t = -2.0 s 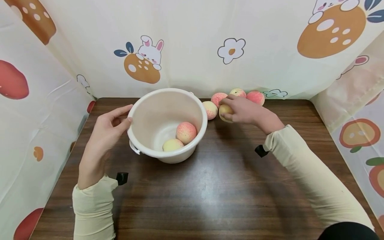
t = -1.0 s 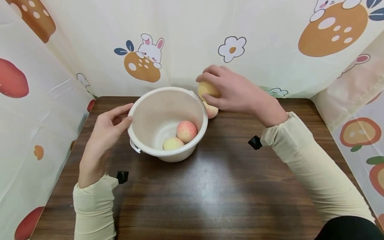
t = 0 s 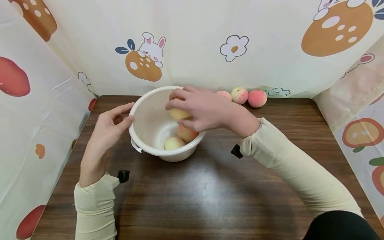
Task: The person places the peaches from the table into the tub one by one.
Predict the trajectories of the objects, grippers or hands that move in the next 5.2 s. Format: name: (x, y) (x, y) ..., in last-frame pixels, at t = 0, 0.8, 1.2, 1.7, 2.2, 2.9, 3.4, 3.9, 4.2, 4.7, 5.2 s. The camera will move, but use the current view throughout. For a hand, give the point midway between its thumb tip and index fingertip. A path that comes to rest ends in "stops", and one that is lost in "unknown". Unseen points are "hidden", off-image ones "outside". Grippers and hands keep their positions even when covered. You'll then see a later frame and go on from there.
yellow peach with red blush: (181, 111) (179, 133) (181, 137) (181, 138) (184, 137) stops
right hand: (173, 115) (173, 137) (174, 142) (171, 142) (169, 140) (168, 132) (175, 119) (185, 104) (192, 96) (202, 90) (204, 100)

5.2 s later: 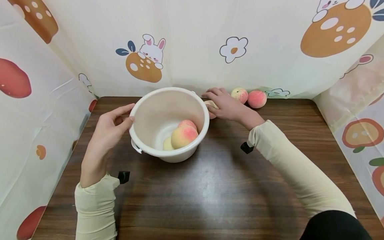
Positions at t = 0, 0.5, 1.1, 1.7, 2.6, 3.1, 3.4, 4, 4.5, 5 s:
cream and pink peach: (211, 109) (211, 110) (211, 110) (212, 109) (213, 103) (214, 92) (210, 86) (193, 89) (184, 104) (182, 114)
right hand: (204, 101) (199, 109) (200, 112) (200, 111) (204, 103) (208, 90) (204, 86) (185, 92) (175, 108) (175, 121)

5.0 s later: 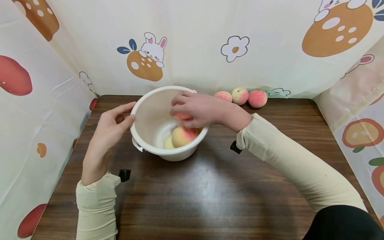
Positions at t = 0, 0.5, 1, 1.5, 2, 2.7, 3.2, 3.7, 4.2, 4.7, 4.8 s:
cream and pink peach: (184, 113) (185, 116) (186, 116) (185, 116) (184, 116) (181, 116) (179, 116) (174, 114) (171, 115) (167, 128) (167, 128)

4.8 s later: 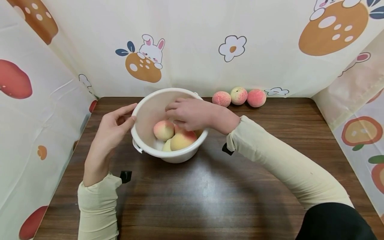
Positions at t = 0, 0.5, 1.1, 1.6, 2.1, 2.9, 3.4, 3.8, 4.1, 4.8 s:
right hand: (170, 121) (169, 115) (181, 102) (193, 93) (206, 92) (210, 97) (210, 100) (212, 102) stops

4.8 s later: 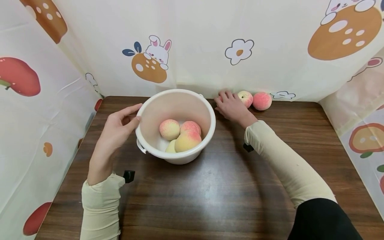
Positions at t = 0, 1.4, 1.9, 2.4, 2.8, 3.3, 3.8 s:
speckled pink peach: (227, 101) (223, 95) (217, 87) (208, 86) (198, 93) (190, 108) (189, 119)
right hand: (217, 104) (214, 92) (208, 84) (199, 82) (188, 91) (179, 111) (181, 123)

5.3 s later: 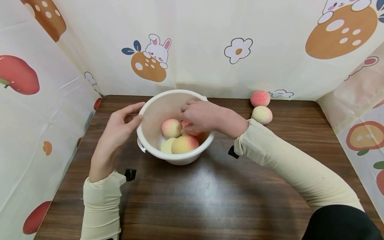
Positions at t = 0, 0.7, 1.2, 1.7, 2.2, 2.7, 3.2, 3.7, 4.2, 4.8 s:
right hand: (184, 128) (179, 122) (184, 107) (197, 98) (214, 96) (232, 96) (244, 102) (254, 108) (258, 111) (257, 113)

